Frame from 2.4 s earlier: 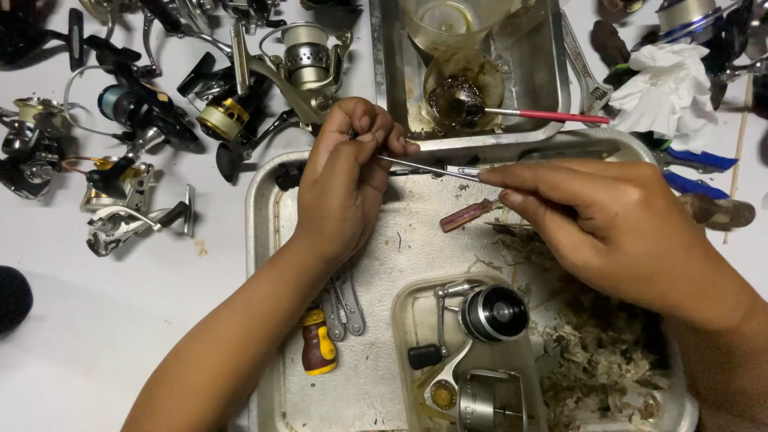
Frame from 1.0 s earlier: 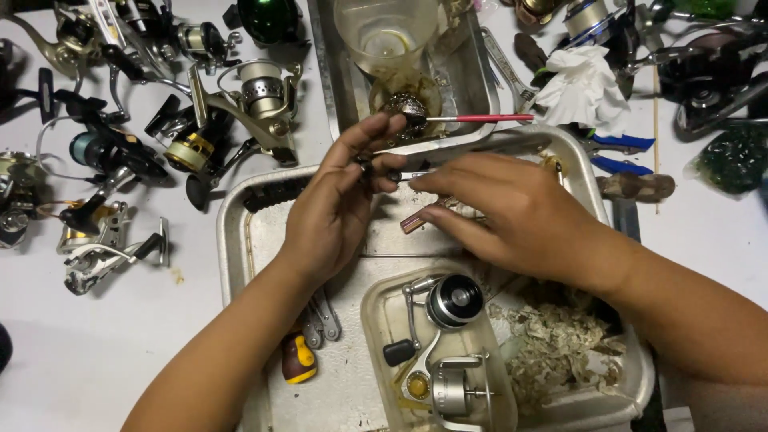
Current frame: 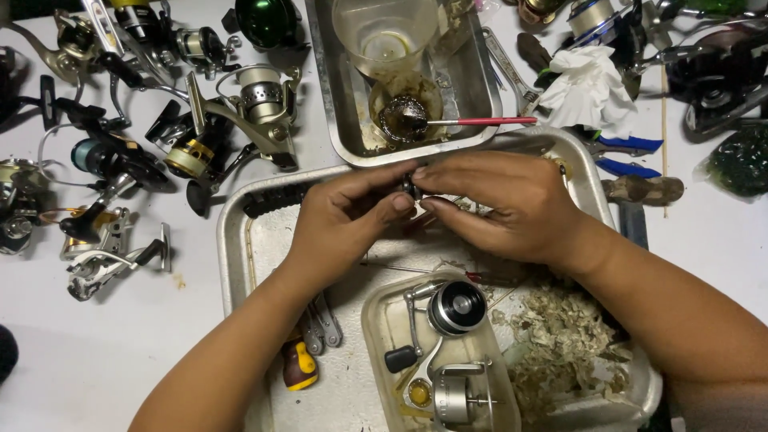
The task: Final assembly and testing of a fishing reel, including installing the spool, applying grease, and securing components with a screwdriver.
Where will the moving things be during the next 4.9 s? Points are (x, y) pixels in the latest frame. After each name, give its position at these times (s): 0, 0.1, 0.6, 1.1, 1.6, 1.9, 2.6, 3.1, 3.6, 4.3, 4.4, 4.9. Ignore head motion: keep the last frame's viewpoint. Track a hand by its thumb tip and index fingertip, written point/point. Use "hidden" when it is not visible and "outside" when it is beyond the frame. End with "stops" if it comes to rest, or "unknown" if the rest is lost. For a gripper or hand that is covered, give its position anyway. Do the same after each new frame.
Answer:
small round black knob: (412, 187) (412, 187) (416, 191) (413, 190) (412, 203) (414, 201) (407, 201) (412, 204) (414, 200) (411, 202) (414, 202) (436, 171)
left hand: (408, 202)/(409, 166) (409, 203)/(411, 168) (415, 210)/(417, 171) (408, 203)/(415, 172) (413, 226)/(415, 187) (417, 225)/(413, 185) (408, 214)/(407, 189) (420, 231)/(408, 193) (412, 213)/(409, 194) (399, 196)/(427, 185) (399, 195)/(427, 185) (375, 174)/(387, 168)
right hand: (427, 204)/(419, 183) (424, 205)/(421, 186) (426, 206)/(426, 187) (426, 199)/(432, 187) (427, 211)/(428, 200) (427, 201)/(430, 198) (422, 206)/(422, 198) (422, 200)/(425, 197) (423, 203)/(424, 199) (414, 217)/(404, 181) (414, 215)/(409, 184) (436, 178)/(432, 135)

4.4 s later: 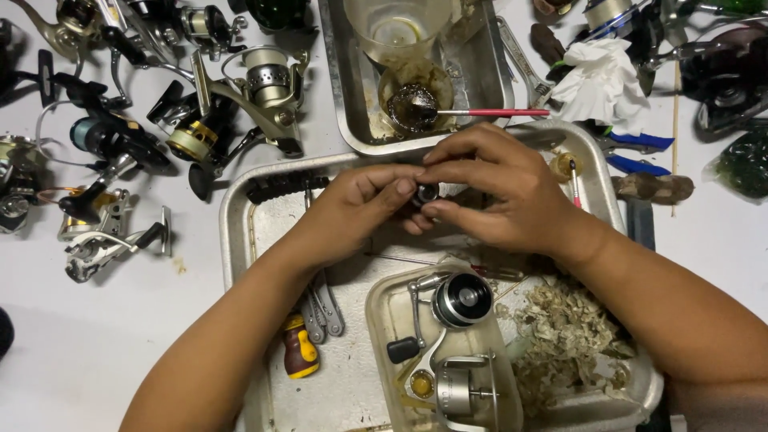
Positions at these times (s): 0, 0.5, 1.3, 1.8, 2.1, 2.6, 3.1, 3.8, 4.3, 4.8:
small round black knob: (426, 191) (449, 153) (505, 221) (393, 217) (342, 214) (354, 207) stops
dirty tissue scrap: hidden hidden hidden hidden hidden (477, 233) (489, 205) (491, 185) (486, 198) (489, 170)
left hand: (409, 184)/(436, 175) (386, 160)/(398, 155) (461, 285)/(471, 232) (277, 230)/(279, 204) (256, 249)/(258, 226) (331, 243)/(336, 218) (495, 229)/(509, 178) (495, 184)/(488, 190) (486, 205)/(477, 200) (491, 200)/(501, 143)
right hand: (424, 204)/(421, 172) (448, 168)/(446, 123) (505, 234)/(478, 202) (394, 225)/(390, 219) (351, 216)/(357, 211) (500, 249)/(484, 231) (513, 206)/(496, 189) (506, 188)/(505, 182) (497, 206)/(501, 193) (511, 170)/(508, 156)

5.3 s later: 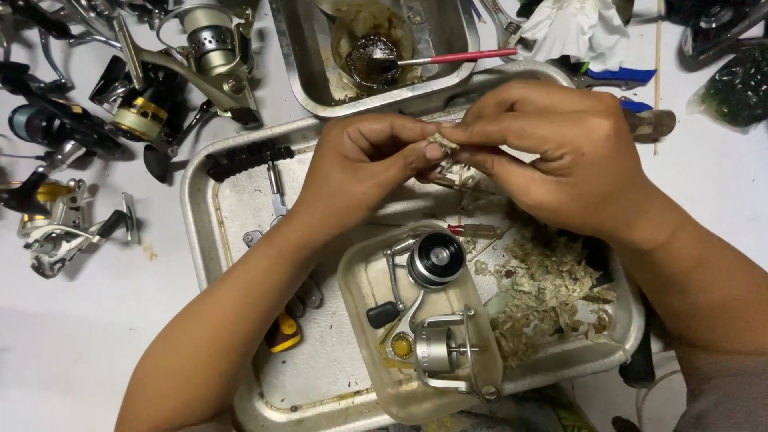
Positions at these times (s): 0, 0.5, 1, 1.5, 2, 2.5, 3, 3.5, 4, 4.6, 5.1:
black and silver reel spool: (436, 259) (436, 259) (443, 257) (388, 146) (431, 189) (420, 191) (430, 204) (435, 235) stops
left hand: (438, 152)/(445, 141) (464, 287)/(462, 219) (451, 282)/(470, 235) (355, 125)/(390, 134) (411, 174)/(441, 144) (399, 165)/(432, 144) (405, 177)/(436, 151) (402, 280)/(426, 140) (410, 287)/(429, 134) (413, 286)/(429, 133) (416, 280)/(429, 133)
right hand: (460, 146)/(450, 132) (476, 153)/(513, 167) (497, 163)/(465, 95) (423, 249)/(421, 106) (405, 242)/(410, 146) (406, 239)/(402, 147) (409, 253)/(417, 166) (423, 288)/(414, 198) (426, 278)/(412, 203) (427, 259)/(416, 199) (429, 289)/(415, 201)

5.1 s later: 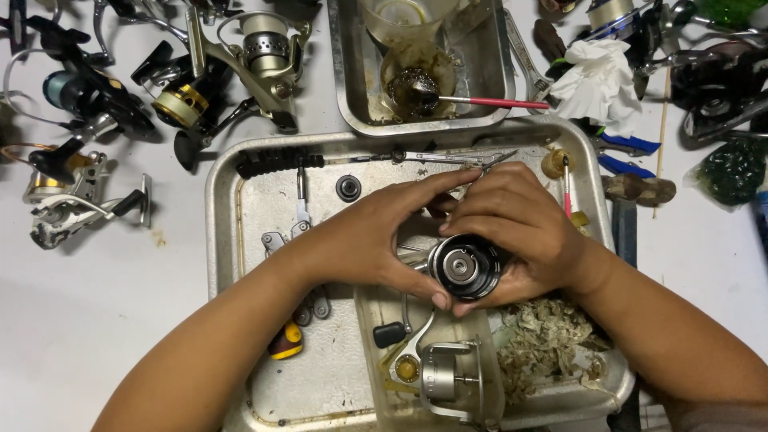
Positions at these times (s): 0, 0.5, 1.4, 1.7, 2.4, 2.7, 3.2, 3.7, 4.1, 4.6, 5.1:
black and silver reel spool: (464, 266) (464, 267) (465, 265) (465, 264) (465, 259) (465, 258) (467, 250) (464, 243) (463, 229) (436, 184) (354, 111)
left hand: (444, 307)/(470, 170) (443, 305)/(471, 172) (444, 306)/(470, 171) (444, 307)/(471, 170) (445, 299)/(469, 172) (444, 299)/(466, 173) (448, 292)/(465, 166) (448, 282)/(463, 166) (448, 264)/(464, 163) (433, 218)/(439, 145) (349, 127)/(363, 101)
right hand: (449, 317)/(449, 230) (452, 317)/(448, 231) (447, 306)/(448, 228) (448, 290)/(450, 225) (448, 302)/(449, 222) (446, 298)/(452, 222) (455, 274)/(459, 211) (453, 271)/(455, 206) (447, 261)/(455, 189) (473, 250)/(491, 131) (515, 186)/(503, 126)

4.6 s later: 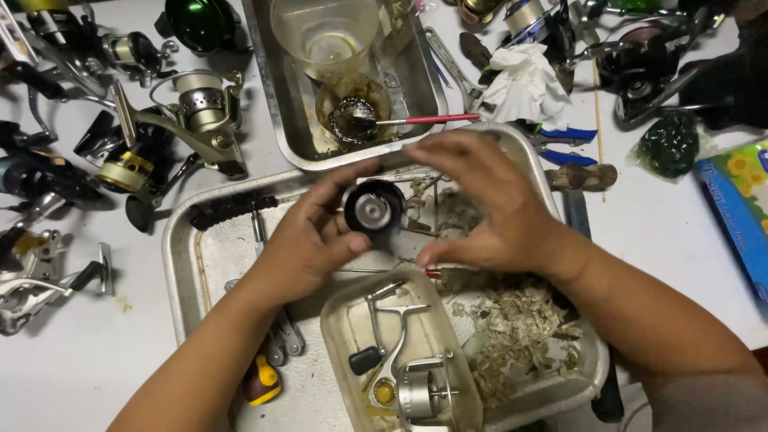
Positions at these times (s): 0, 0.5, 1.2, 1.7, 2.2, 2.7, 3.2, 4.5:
black and silver reel spool: (374, 209) (286, 152) (310, 164) (327, 173) (306, 164) (349, 199) (352, 223) (388, 259)
pink-handled screwdriver: hidden (396, 209) (396, 209) (396, 209) (396, 209) (407, 190) (419, 167) (526, 213)
short wooden toothpick: hidden (408, 234) (420, 216) (450, 206) hidden hidden hidden hidden
left hand: (372, 244)/(375, 169) (280, 169)/(296, 140) (314, 184)/(297, 117) (335, 194)/(320, 132) (319, 186)/(305, 132) (370, 229)/(348, 167) (371, 264)/(352, 193) (402, 299)/(400, 229)
right hand: (419, 267)/(412, 153) (454, 197)/(430, 143) (435, 220)/(433, 218) (469, 214)/(454, 203) (433, 242)/(429, 227) (385, 229)/(405, 215) (432, 174)/(427, 152) (471, 222)/(521, 179)

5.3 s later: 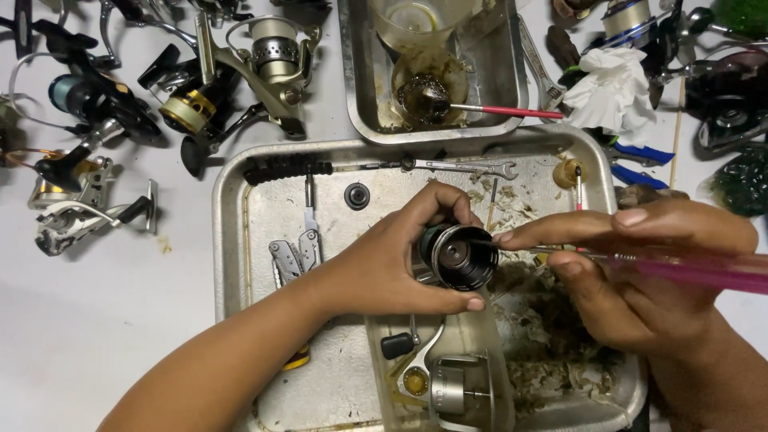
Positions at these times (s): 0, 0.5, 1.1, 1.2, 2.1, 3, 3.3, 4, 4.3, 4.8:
pink-handled screwdriver: (642, 260) (628, 285) (611, 290) (610, 288) (565, 283) (592, 270) (605, 259) (572, 304) (577, 276) (576, 232)
left hand: (475, 307)/(469, 227) (469, 310)/(465, 232) (456, 308)/(465, 232) (455, 308)/(463, 233) (461, 302)/(466, 228) (466, 304)/(467, 230) (468, 299)/(464, 227) (473, 293)/(464, 224) (474, 295)/(466, 226) (443, 247)/(487, 202)
right hand: (559, 264)/(602, 210) (543, 270)/(535, 235) (544, 280)/(594, 240) (541, 281)/(599, 241) (494, 272)/(475, 257) (525, 262)/(571, 247) (536, 255)/(525, 229) (511, 286)/(534, 302) (509, 265)/(550, 289) (521, 238)/(556, 222)

